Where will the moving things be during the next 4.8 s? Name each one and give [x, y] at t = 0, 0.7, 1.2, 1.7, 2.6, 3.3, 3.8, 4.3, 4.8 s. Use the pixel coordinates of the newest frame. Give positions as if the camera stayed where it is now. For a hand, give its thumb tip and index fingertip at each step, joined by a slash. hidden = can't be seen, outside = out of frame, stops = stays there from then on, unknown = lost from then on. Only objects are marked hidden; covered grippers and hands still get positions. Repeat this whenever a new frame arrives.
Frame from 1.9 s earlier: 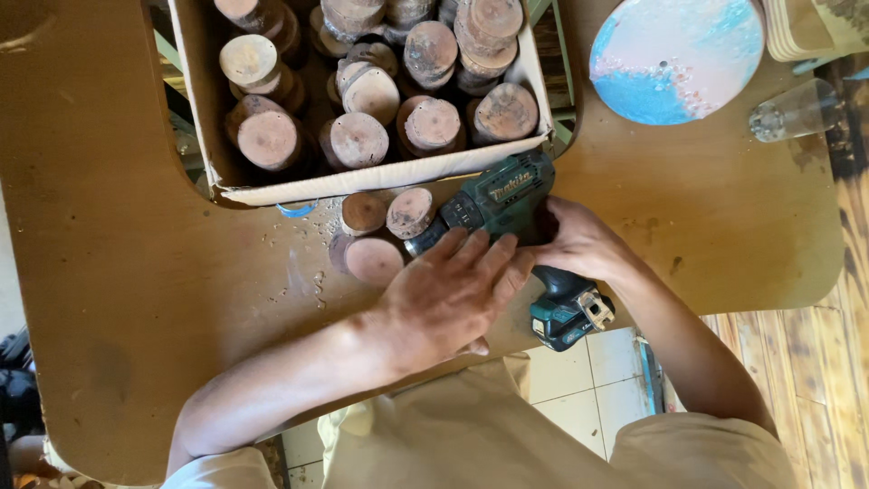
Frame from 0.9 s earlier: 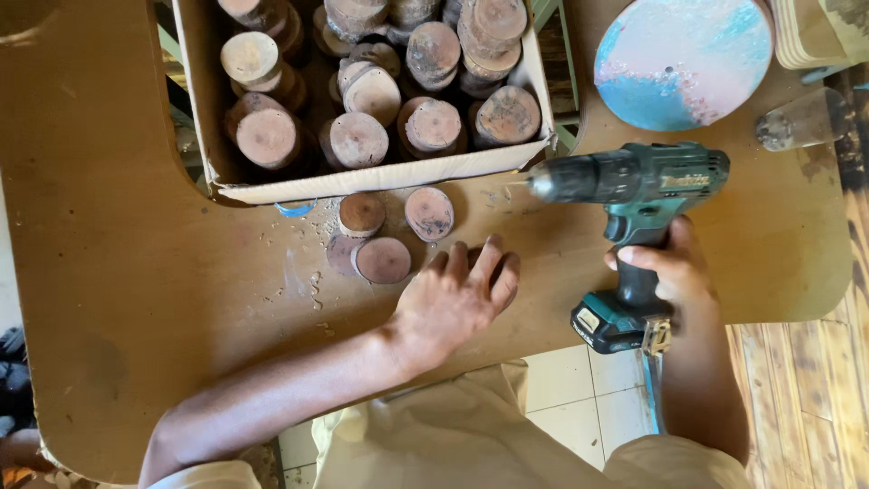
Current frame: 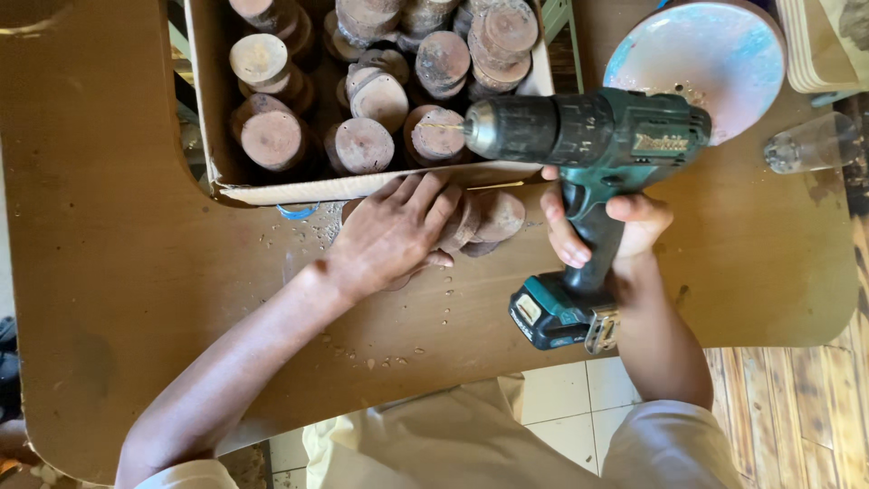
teal Makita cordless drill: [608, 156] [587, 142] [564, 125] [549, 153] [530, 153] stops
wooden disc with dark specks: hidden [368, 147] [354, 95] [340, 88] [343, 115] [341, 109] stops
wooden disc with pale patch: [459, 220] [440, 210] stops
left hand: [455, 267]/[457, 194] [363, 154]/[398, 133] [376, 101]/[387, 86] [359, 88]/[356, 96] [312, 87]/[373, 114] [336, 104]/[357, 52] [377, 132]/[377, 62] [368, 133]/[374, 70] [369, 131]/[372, 69]
right hand: [621, 214]/[546, 172] [593, 219]/[514, 160] [566, 198]/[496, 153] [538, 227]/[474, 172] [520, 217]/[473, 182] [524, 220]/[473, 185] [527, 217]/[478, 184] stops

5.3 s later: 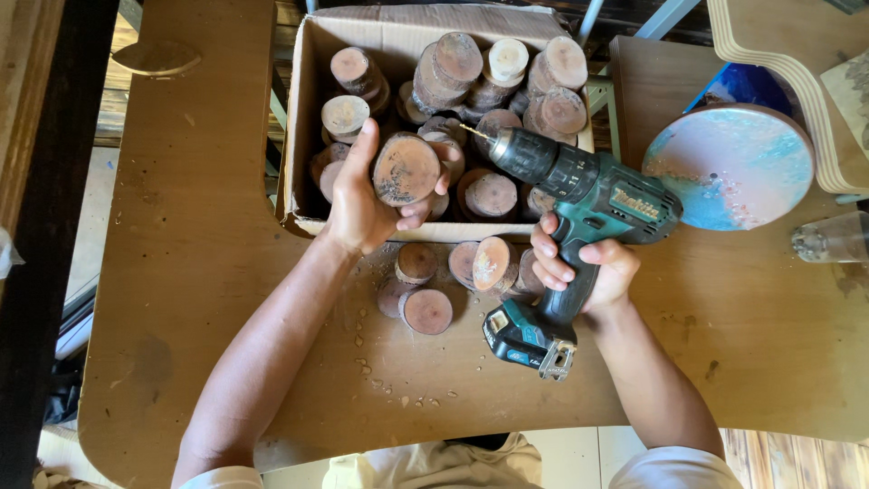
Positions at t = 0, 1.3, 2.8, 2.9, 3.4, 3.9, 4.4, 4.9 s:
teal Makita cordless drill: [595, 206] [575, 219] stops
wooden disc with dark specks: [406, 170] [398, 144] [406, 158] [407, 158] [418, 165] [403, 162] [415, 164] [416, 160]
left hand: [368, 125]/[455, 152] [354, 125]/[396, 93] [368, 115]/[436, 135] [367, 115]/[439, 129] [393, 151]/[442, 131] [371, 140]/[424, 134] [391, 146]/[441, 128] [443, 187]/[435, 189]
right hand: [589, 263]/[548, 228] [564, 267]/[526, 246] [562, 271]/[523, 248] [562, 271]/[523, 248] [562, 282]/[521, 248] [561, 280]/[520, 248] [565, 273]/[520, 247] [566, 272]/[522, 246]

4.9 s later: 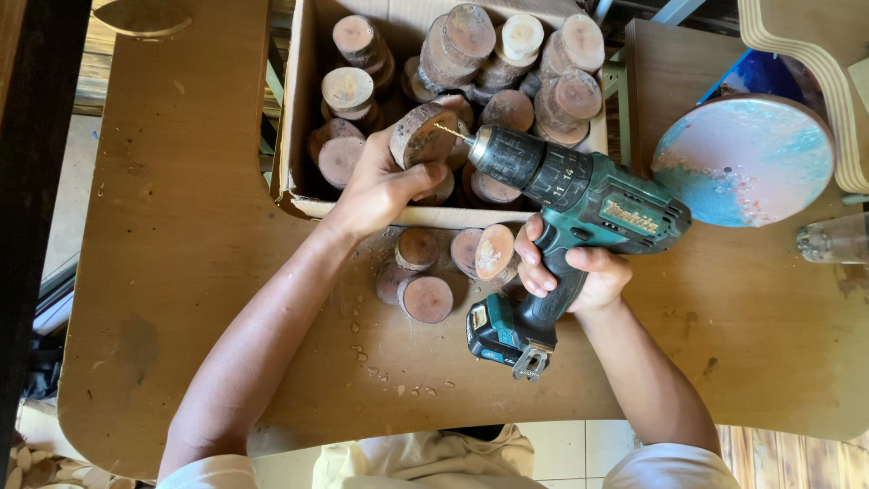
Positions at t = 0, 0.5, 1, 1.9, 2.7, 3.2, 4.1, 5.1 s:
left hand: [451, 168]/[443, 169] [433, 163]/[454, 105] [425, 165]/[439, 102] [421, 163]/[432, 92] [419, 154]/[427, 90] [418, 153]/[426, 93] stops

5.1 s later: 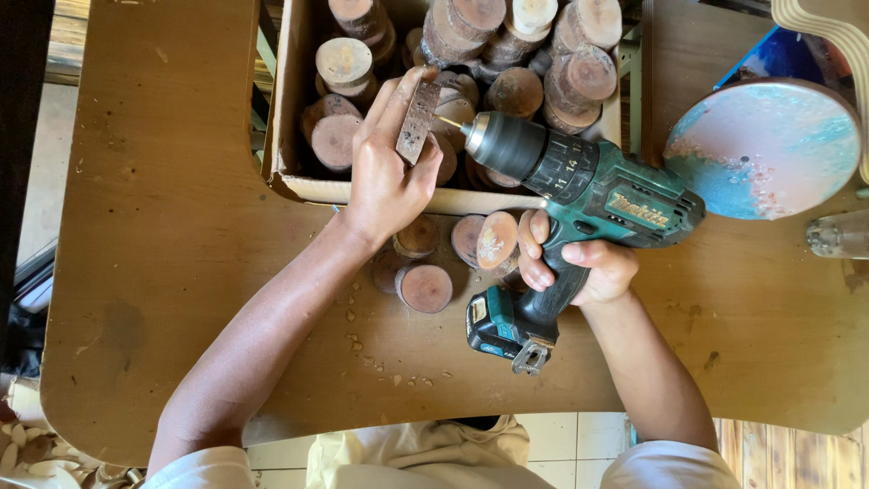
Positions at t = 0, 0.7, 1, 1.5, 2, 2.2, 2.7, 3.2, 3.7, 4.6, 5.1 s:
left hand: [423, 132]/[436, 70] [425, 135]/[437, 70] [425, 136]/[437, 70] [427, 136]/[438, 69] [425, 140]/[435, 73] [426, 139]/[433, 74] [448, 141]/[436, 68] [423, 137]/[436, 73] [414, 153]/[427, 96] [418, 150]/[424, 101] [418, 147]/[425, 102]
right hand: [571, 253]/[544, 240] [573, 253]/[542, 240] [573, 253]/[543, 240] [573, 254]/[545, 241] [578, 250]/[547, 240] stops

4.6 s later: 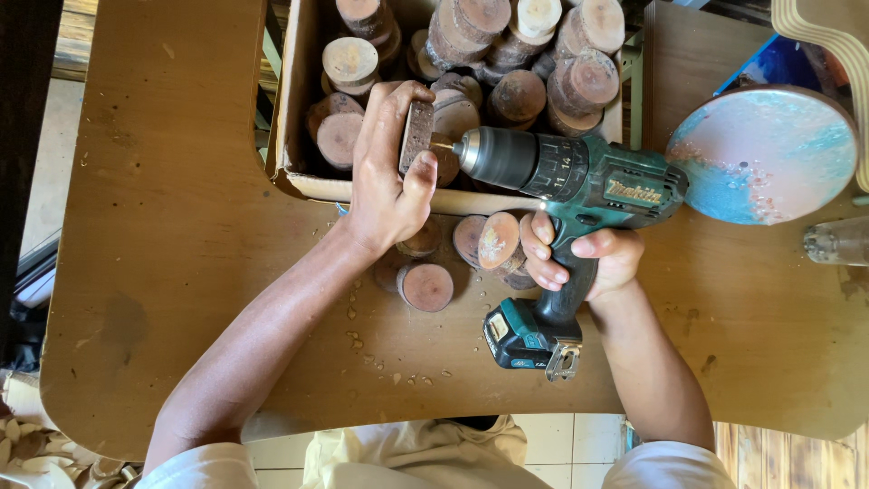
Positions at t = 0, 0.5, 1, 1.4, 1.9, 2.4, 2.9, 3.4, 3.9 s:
left hand: [424, 149]/[430, 101] [424, 145]/[432, 102] [426, 148]/[435, 94] [409, 145]/[429, 97] [401, 144]/[425, 108] [404, 146]/[424, 109] stops

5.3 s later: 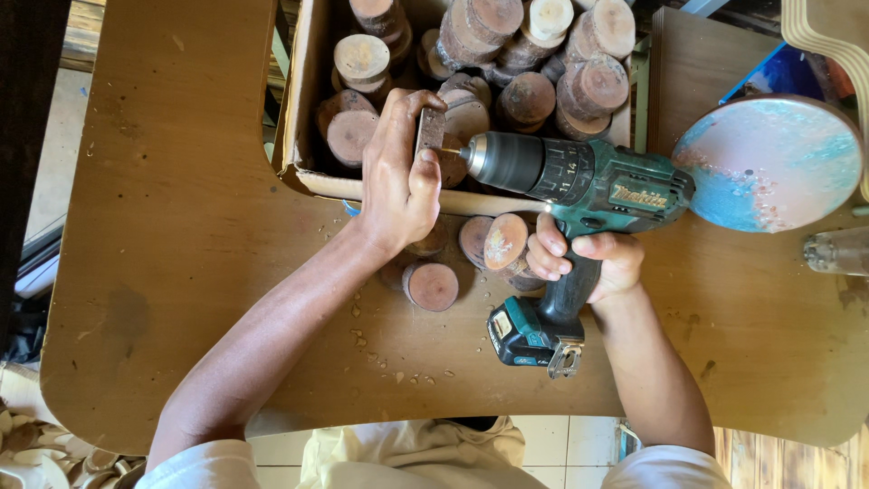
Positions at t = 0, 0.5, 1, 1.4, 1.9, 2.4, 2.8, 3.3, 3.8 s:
left hand: [422, 142]/[440, 110] [423, 142]/[441, 112] [426, 143]/[442, 112] [427, 144]/[442, 111] [427, 145]/[442, 112] [427, 144]/[443, 110] [455, 159]/[450, 93] [441, 199]/[452, 106] [435, 202]/[443, 100]

